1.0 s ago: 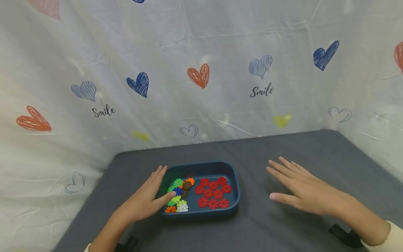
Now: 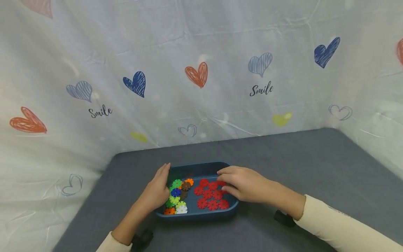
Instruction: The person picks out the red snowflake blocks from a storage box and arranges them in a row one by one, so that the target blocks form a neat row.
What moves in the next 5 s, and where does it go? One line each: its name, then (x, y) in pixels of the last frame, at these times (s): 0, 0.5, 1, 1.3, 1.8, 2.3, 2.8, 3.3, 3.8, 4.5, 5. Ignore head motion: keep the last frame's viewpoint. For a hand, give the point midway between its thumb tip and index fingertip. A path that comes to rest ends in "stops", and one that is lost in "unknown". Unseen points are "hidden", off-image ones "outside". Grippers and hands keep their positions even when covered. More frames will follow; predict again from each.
red snowflake block: (202, 204) (202, 204) (200, 201) (202, 194) (203, 193) (204, 194) (210, 190) (214, 185) (221, 179) (232, 172) (243, 169)
right hand: (219, 187) (200, 193) (195, 198) (198, 196) (200, 195) (201, 193) (207, 188) (212, 184) (219, 177) (230, 169) (241, 166)

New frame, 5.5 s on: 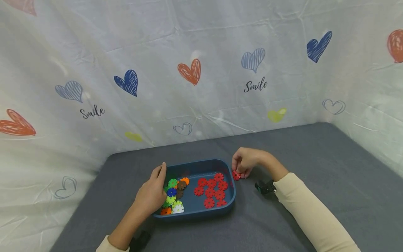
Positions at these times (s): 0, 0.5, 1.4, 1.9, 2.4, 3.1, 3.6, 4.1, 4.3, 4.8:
red snowflake block: hidden hidden hidden hidden (206, 202) (203, 199) (203, 200) (202, 198) (203, 195) (209, 189)
right hand: (236, 172) (237, 173) (222, 158) (198, 194) (201, 201) (197, 203) (200, 204) (199, 201) (200, 194) (205, 186)

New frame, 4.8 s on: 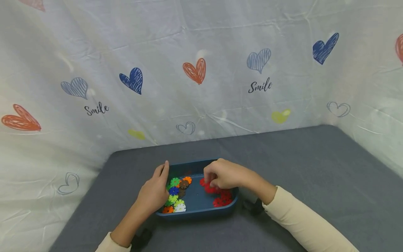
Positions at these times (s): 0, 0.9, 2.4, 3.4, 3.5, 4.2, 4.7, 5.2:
red snowflake block: (212, 188) (217, 176) (246, 167) (251, 175) (251, 175) hidden hidden (251, 173)
right hand: (208, 185) (218, 173) (246, 163) (251, 171) (251, 172) (227, 163) (212, 191) (215, 192)

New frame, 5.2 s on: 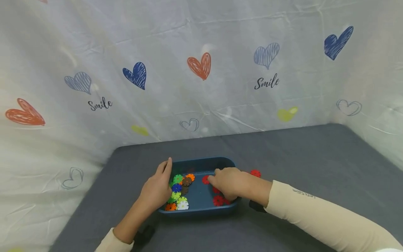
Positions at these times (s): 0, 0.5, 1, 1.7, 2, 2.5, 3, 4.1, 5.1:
red snowflake block: hidden hidden hidden hidden hidden (222, 196) (218, 187) (220, 183) (225, 174)
right hand: (218, 190) (212, 197) (217, 205) (229, 205) (227, 203) (224, 199) (217, 191) (222, 183) (226, 172)

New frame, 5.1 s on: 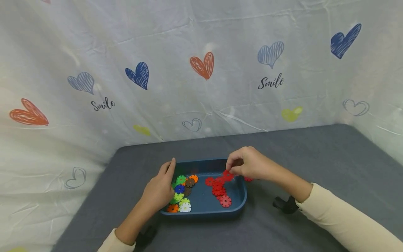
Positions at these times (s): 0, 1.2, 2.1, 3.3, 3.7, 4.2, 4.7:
red snowflake block: (228, 176) (248, 169) (260, 171) (269, 172) stops
right hand: (228, 173) (248, 165) (261, 167) (270, 170) (270, 169) (236, 168) (215, 186)

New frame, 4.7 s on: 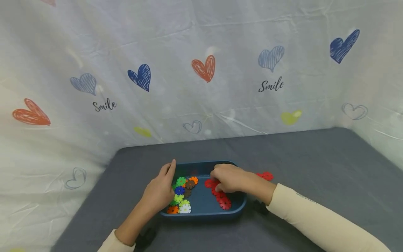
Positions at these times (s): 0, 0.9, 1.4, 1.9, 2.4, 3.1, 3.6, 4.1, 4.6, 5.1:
red snowflake block: (215, 186) (210, 182) (209, 179) (210, 176) (218, 172) (231, 166) (245, 165) (261, 169) (274, 171) (280, 172)
right hand: (215, 188) (208, 181) (208, 177) (210, 172) (219, 168) (232, 162) (247, 162) (263, 165) (275, 168) (281, 170)

